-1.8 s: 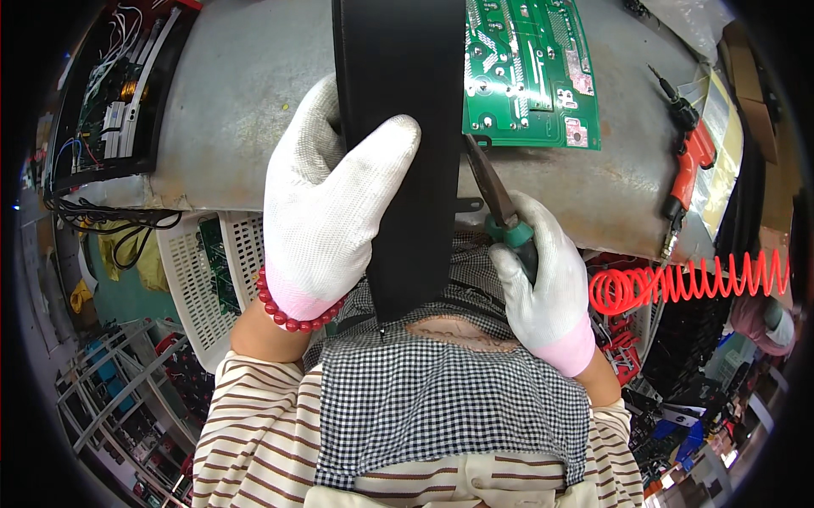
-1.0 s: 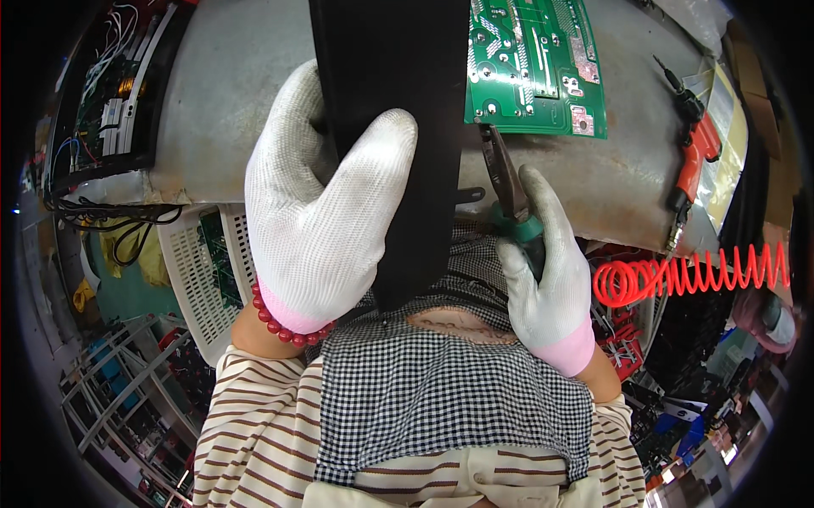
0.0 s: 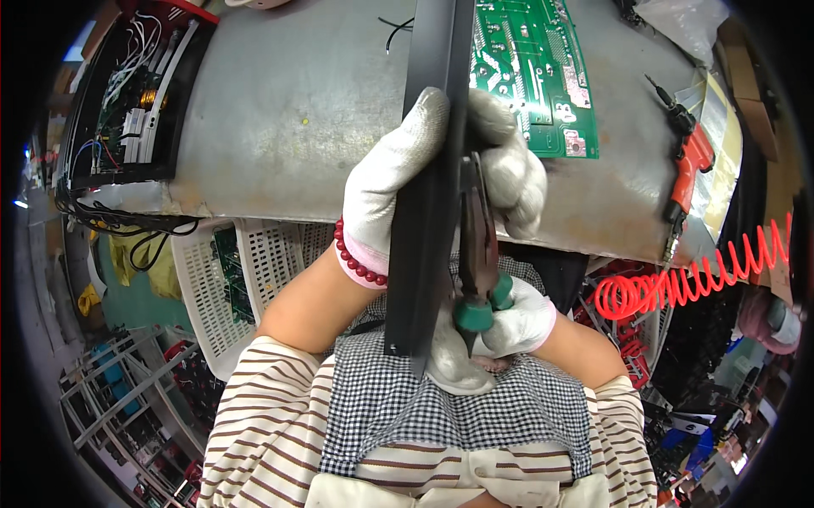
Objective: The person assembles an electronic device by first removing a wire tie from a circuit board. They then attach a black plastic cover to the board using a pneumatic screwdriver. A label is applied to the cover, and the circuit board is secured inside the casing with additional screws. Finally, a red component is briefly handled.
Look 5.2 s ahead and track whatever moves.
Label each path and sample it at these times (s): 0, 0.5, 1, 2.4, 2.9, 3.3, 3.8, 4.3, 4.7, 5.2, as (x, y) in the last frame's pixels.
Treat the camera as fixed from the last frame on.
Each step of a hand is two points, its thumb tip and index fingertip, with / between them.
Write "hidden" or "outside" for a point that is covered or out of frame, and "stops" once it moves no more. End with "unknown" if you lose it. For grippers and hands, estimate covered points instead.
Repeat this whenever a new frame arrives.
narrow black metal panel: (430, 152) (323, 106) (403, 98) (401, 104) (401, 104) (401, 104) (401, 104) (401, 104) (401, 104) (397, 124)
green-handled pliers: (481, 286) (646, 148) (624, 88) stops
green circuit board: (528, 70) (528, 70) (507, 38) (529, 73) stops
red pneumatic screwdriver: (693, 150) (693, 150) (693, 150) (694, 166) (690, 154) (704, 166) (682, 248) (659, 232) (659, 238) (670, 57)
small black screw: hidden hidden hidden hidden hidden hidden hidden (539, 166) (536, 68) outside
left hand: (388, 93)/(498, 116) (318, 97)/(341, 110) (404, 100)/(412, 91) outside outside (342, 86)/(353, 71) (549, 184)/(544, 180) (520, 156)/(521, 165) (521, 169)/(514, 156) (405, 57)/(378, 30)
right hand: (489, 336)/(438, 350) (635, 173)/(638, 152) (577, 85)/(577, 81) (686, 190)/(697, 181) (679, 168)/(693, 165) (705, 196)/(695, 195) (654, 280)/(624, 221) (630, 266)/(597, 217) (632, 276)/(604, 225) (655, 61)/(607, 47)

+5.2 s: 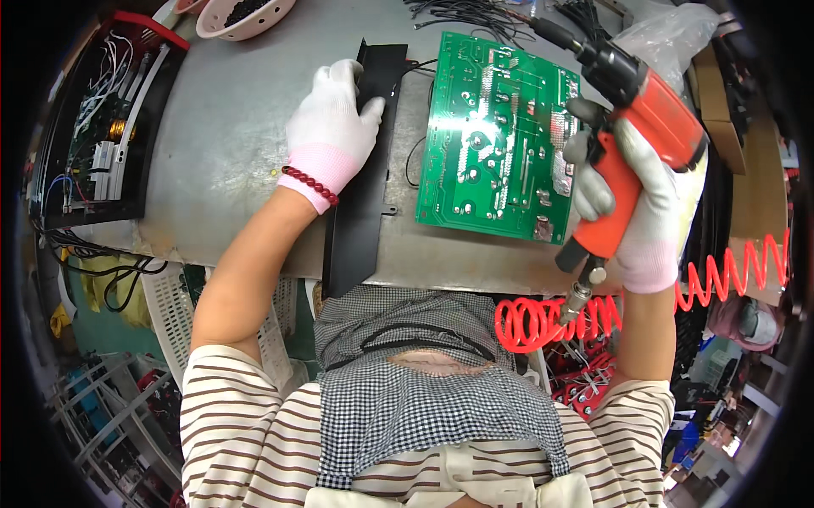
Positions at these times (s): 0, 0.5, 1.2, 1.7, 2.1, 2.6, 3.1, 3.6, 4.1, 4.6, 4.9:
narrow black metal panel: (365, 171) (370, 168) (374, 155) (399, 147) (404, 150) (409, 153) (411, 155) (407, 151) (390, 172) stops
red pneumatic screwdriver: (649, 114) (605, 91) (608, 94) (667, 62) (609, 6) outside outside (653, 17) (625, 295) (616, 301) (616, 303)
small black screw: (499, 6) (463, 24) (476, 23) (496, 28) (457, 37) (450, 36) (448, 38) (439, 37) hidden hidden hidden
left hand: (375, 103)/(349, 72) (327, 116)/(313, 99) (387, 85)/(389, 87) (407, 81)/(415, 80) unknown
right hand: (635, 128)/(585, 107) (578, 106)/(540, 99) (589, 107)/(544, 103) (652, 83)/(629, 87) (593, 60)/(597, 85) (564, 35)/(591, 63) (546, 31)/(582, 46) (627, 73)/(614, 90) (605, 326)/(564, 308) (583, 341)/(554, 287) (582, 347)/(556, 289)

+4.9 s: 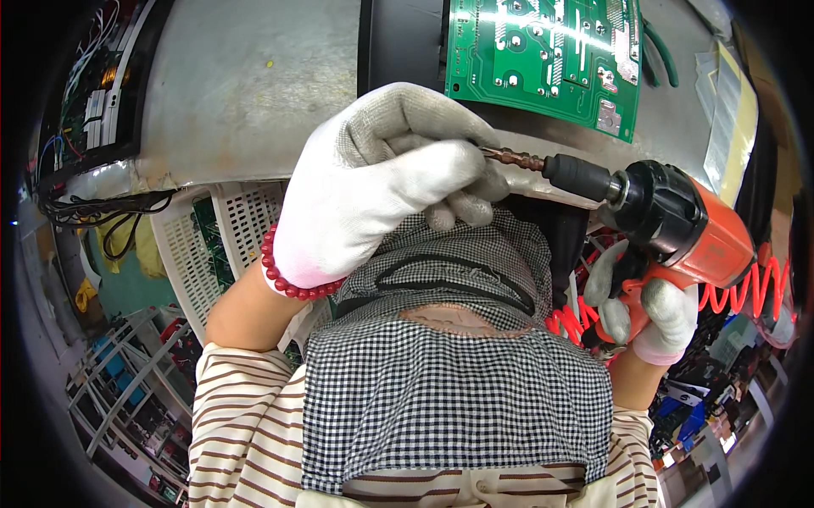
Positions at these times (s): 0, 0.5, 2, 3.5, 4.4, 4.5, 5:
narrow black metal panel: (403, 41) (403, 41) (416, 56) (431, 37) (238, 49) (214, 47) (237, 6)
green circuit board: (547, 38) (547, 38) (547, 38) (547, 38) (367, 3) outside outside
red pneumatic screwdriver: (697, 231) (696, 220) (727, 129) (642, 38) (724, 158) (726, 145) (714, 96)
small black screw: (485, 150) (452, 138) (489, 86) (480, 80) hidden hidden hidden
left hand: (475, 141)/(475, 128) (382, 118)/(402, 78) (433, 90)/(450, 88) (431, 74)/(468, 81) (222, 87)/(238, 94) (203, 82)/(215, 90) (257, 17)/outside
right hand: (661, 283)/(618, 209) (651, 273)/(620, 204) (694, 189)/(682, 119) (648, 155)/(632, 66) (719, 153)/(706, 157) (722, 140)/(709, 144) (628, 210)/(630, 171)

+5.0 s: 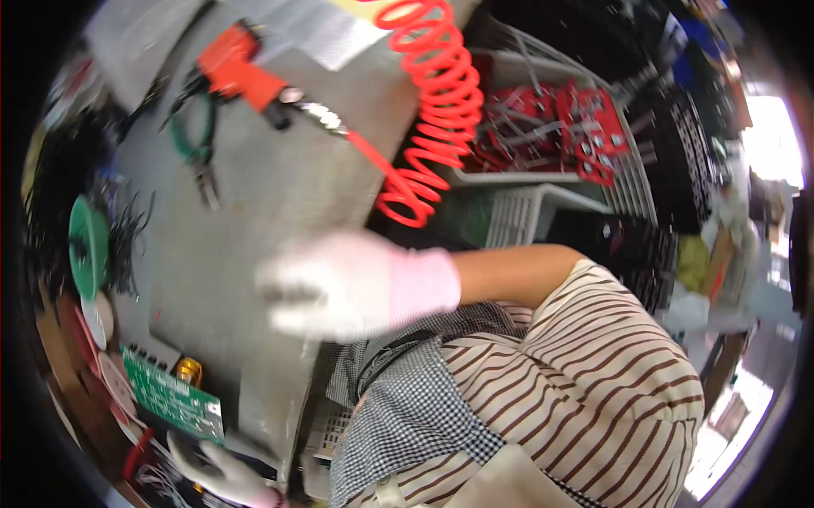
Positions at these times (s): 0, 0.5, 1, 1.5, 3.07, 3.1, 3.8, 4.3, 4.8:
black casing cover with fan: hidden (570, 279) (553, 296) (545, 289) (167, 323) (172, 315) (204, 286) (191, 337) (191, 337)
yellow and silver label sheet: (333, 19) (333, 19) (333, 19) (333, 19) outside outside (244, 7) (94, 411) (220, 346)
left hand: (200, 446)/(171, 439) (384, 255)/(385, 196) (444, 241)/(456, 183) (408, 269)/(427, 223) (188, 379)/(159, 346) (191, 375)/(162, 339) (208, 338)/(200, 311) (224, 477)/(136, 408) (176, 381)/(133, 350)
right hand: (285, 326)/(271, 281) (590, 230)/(601, 229) (537, 330)/(548, 308) (552, 306)/(553, 301) outside outside outside unknown

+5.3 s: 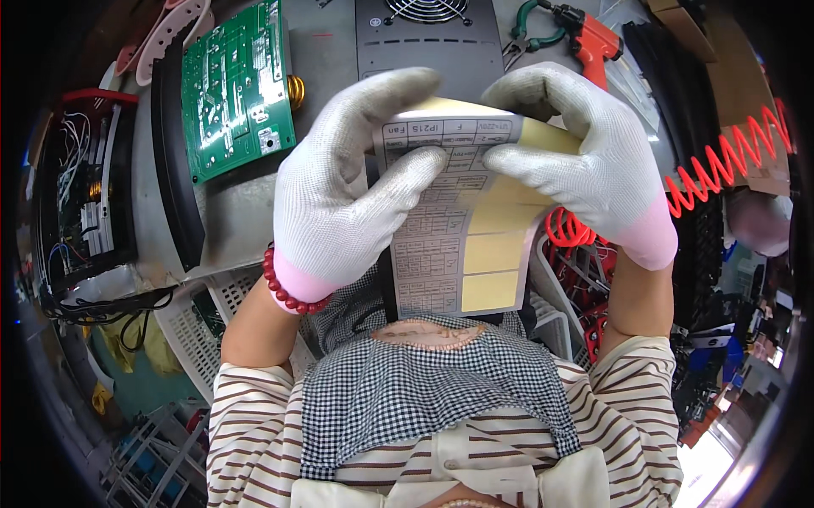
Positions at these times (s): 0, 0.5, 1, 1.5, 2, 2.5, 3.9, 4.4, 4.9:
yellow and silver label sheet: (468, 197) (462, 211) (448, 201) (456, 200) (458, 215) (430, 202) (517, 332) (514, 333) (508, 325)
silver printed label: (452, 140) (440, 152) (432, 143) (426, 128) (425, 139) (384, 239) (443, 135) stops
left hand: (437, 159)/(417, 75) (423, 169)/(411, 145) (429, 133)/(434, 116) (438, 183)/(443, 161) (453, 202)/(462, 185) (382, 149)/(409, 158) (488, 318)/(489, 315) (487, 317)/(487, 315) (482, 299)/(489, 291)
right hand: (500, 160)/(497, 106) (486, 155)/(485, 114) (472, 139)/(473, 113) (475, 133)/(483, 122) (469, 167)/(467, 155) (445, 270)/(446, 263) (469, 121)/(473, 105) (449, 133)/(474, 106) (508, 48)/(465, 61)

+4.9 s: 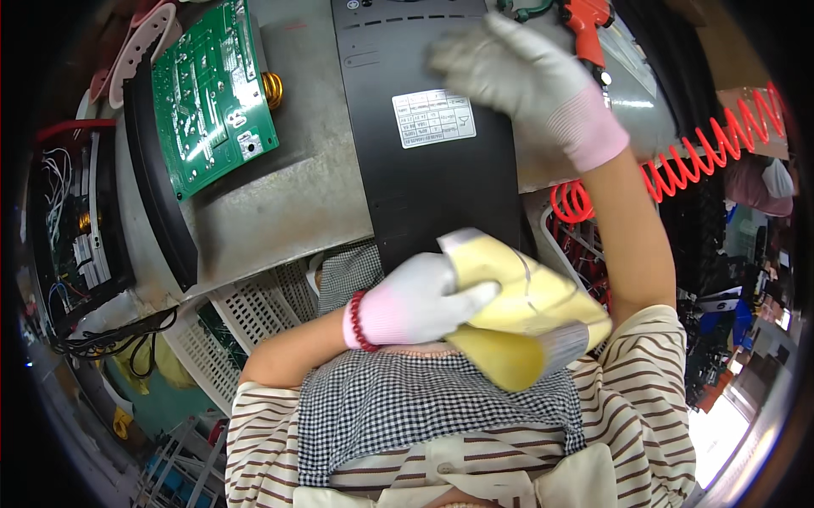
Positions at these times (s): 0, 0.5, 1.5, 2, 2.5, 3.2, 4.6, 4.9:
red pneumatic screwdriver: (586, 15) (586, 15) (586, 15) (586, 15) (580, 10) (645, 127) (652, 180) (662, 166)
black casing cover with fan: (432, 121) (432, 121) (433, 84) (573, 181) (328, 83) (475, 74) (468, 82) (472, 74)
yellow and silver label sheet: (524, 311) (451, 89) (646, 27) stops
silver printed label: (434, 117) (439, 122) (450, 135) (415, 106) (345, 58) (460, 111) stops
left hand: (495, 288)/(501, 276) (230, 115)/(255, 75) (410, 115)/(420, 93) (540, 336)/(547, 296) (415, 70)/outside (535, 95)/(514, 66) (500, 106)/(490, 92) (514, 99)/(502, 79)
right hand: (498, 18)/(451, 35) (590, 168)/(522, 117) unknown

